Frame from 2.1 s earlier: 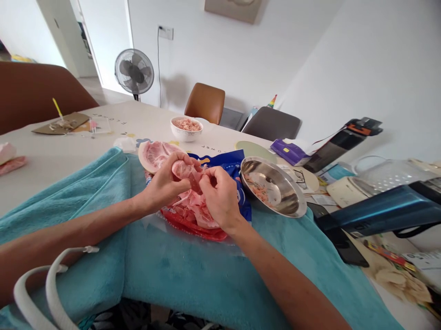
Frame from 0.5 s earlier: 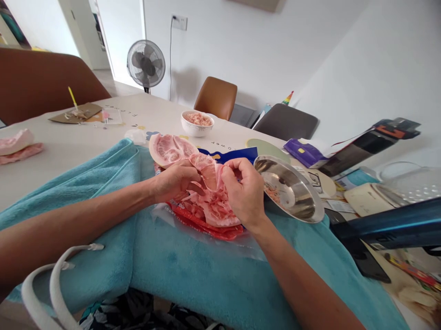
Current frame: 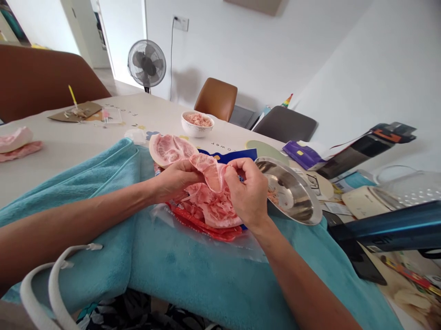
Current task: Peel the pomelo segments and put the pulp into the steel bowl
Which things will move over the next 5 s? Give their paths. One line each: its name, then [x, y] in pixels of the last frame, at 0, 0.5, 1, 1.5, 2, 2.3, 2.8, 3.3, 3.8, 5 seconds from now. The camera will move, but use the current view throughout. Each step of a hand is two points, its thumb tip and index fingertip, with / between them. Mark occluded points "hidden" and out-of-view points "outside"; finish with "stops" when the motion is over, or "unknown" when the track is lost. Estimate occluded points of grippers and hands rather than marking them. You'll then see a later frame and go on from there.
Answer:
pink pomelo segment with membrane: [209, 171] [204, 168] [197, 164] [203, 168] [204, 168] [201, 170] [207, 178] [213, 186] [211, 178] [207, 178]
left hand: [212, 180]/[215, 175] [212, 174]/[216, 161] [210, 169]/[209, 165] [208, 169]/[209, 171] [206, 169]/[211, 163] [211, 178]/[210, 175] [218, 193]/[215, 190] [216, 186]/[217, 184] [218, 181]/[214, 180] [213, 178]/[214, 180]
right hand: [229, 167]/[228, 173] [225, 169]/[223, 174] [209, 180]/[215, 180] [216, 173]/[223, 181] [218, 171]/[224, 174] [214, 183]/[218, 169] [218, 195]/[227, 210] [226, 191]/[231, 207] [209, 197]/[223, 201] [229, 186]/[226, 190]

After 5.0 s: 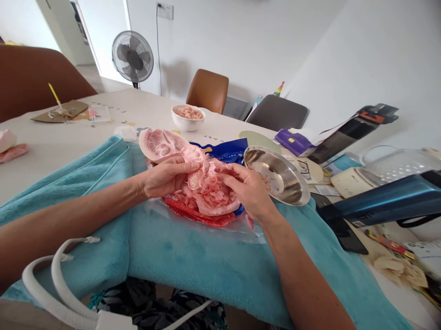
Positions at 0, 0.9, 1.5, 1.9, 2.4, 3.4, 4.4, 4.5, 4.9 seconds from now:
left hand: [202, 167]/[203, 170] [204, 171]/[205, 173] [207, 171]/[204, 174] [207, 167]/[202, 175] [207, 167]/[203, 176] [207, 180]/[201, 181] [211, 178]/[217, 172] unknown
right hand: [219, 175]/[217, 178] [212, 179]/[207, 180] [212, 183]/[213, 189] [213, 182]/[213, 187] [206, 181]/[205, 185] [226, 171]/[215, 167] [208, 174]/[199, 165] [209, 173]/[200, 164] [206, 170]/[201, 174]

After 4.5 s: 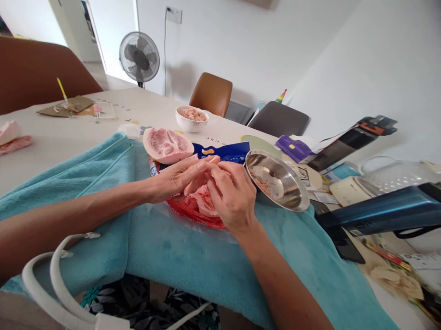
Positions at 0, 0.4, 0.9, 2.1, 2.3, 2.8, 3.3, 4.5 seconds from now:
pink pomelo segment with membrane: [205, 171] [202, 175] [197, 174] [213, 173] [215, 173] [213, 167] stops
right hand: [212, 173]/[204, 165] [210, 171]/[204, 175] [208, 172]/[201, 168] [220, 174]/[212, 179] [220, 179]/[217, 187] [218, 170]/[216, 177] [218, 182]/[218, 183] [212, 175]/[211, 181]

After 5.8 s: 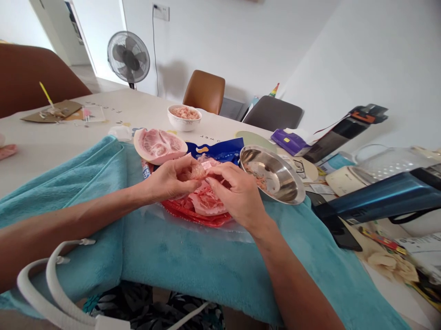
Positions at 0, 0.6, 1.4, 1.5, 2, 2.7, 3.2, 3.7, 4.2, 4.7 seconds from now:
left hand: [201, 185]/[198, 178] [196, 188]/[193, 186] [198, 183]/[188, 178] [198, 183]/[189, 179] [194, 186]/[192, 185] [202, 177]/[190, 176] [198, 172]/[195, 177] [201, 173]/[200, 170] [204, 188]/[201, 178] [204, 178]/[202, 177]
right hand: [210, 177]/[202, 178] [205, 186]/[207, 190] [215, 173]/[217, 178] [210, 174]/[210, 177] [207, 178]/[203, 184] [247, 156]/[246, 159] [273, 160]/[266, 160] [277, 154]/[269, 161] [207, 181]/[202, 171] [204, 178]/[207, 180]

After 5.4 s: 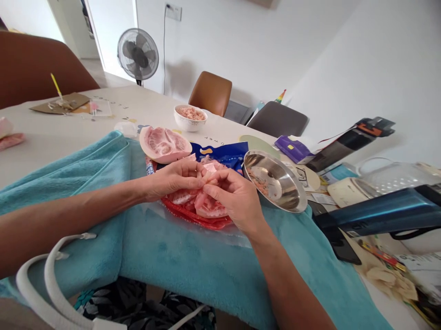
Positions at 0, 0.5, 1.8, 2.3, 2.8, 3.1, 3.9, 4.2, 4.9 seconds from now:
pink pomelo segment with membrane: [203, 172] [203, 170] [202, 172] [201, 168] [200, 167] [194, 166] [199, 169] [202, 173] [203, 171]
left hand: [210, 182]/[207, 179] [206, 177]/[202, 175] [205, 173]/[191, 176] [203, 164]/[198, 172] [205, 172]/[207, 163] [206, 173]/[200, 169] [207, 180]/[204, 174] [208, 184]/[207, 176] [208, 176]/[202, 181]
right hand: [204, 184]/[209, 184] [212, 170]/[215, 177] [212, 174]/[213, 182] [228, 170]/[225, 178] [234, 169]/[234, 177] [285, 156]/[286, 156] [265, 161]/[268, 151] [204, 182]/[207, 174] [209, 177]/[209, 180]

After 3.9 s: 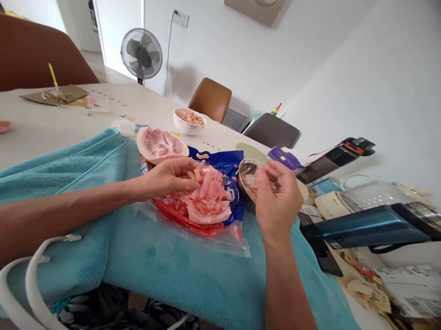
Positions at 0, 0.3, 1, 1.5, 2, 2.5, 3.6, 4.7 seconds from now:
left hand: [202, 186]/[199, 179] [203, 190]/[202, 181] [203, 181]/[197, 186] [200, 180]/[201, 188] [197, 185]/[191, 183] [201, 183]/[192, 185] [198, 187]/[191, 185] [195, 190]/[185, 190]
right hand: [259, 170]/[262, 162] [199, 187]/[202, 180] [204, 182]/[204, 185] [202, 183]/[206, 186] [212, 177]/[211, 173] [203, 178]/[204, 181] [203, 187]/[204, 188] [203, 189]/[197, 192]

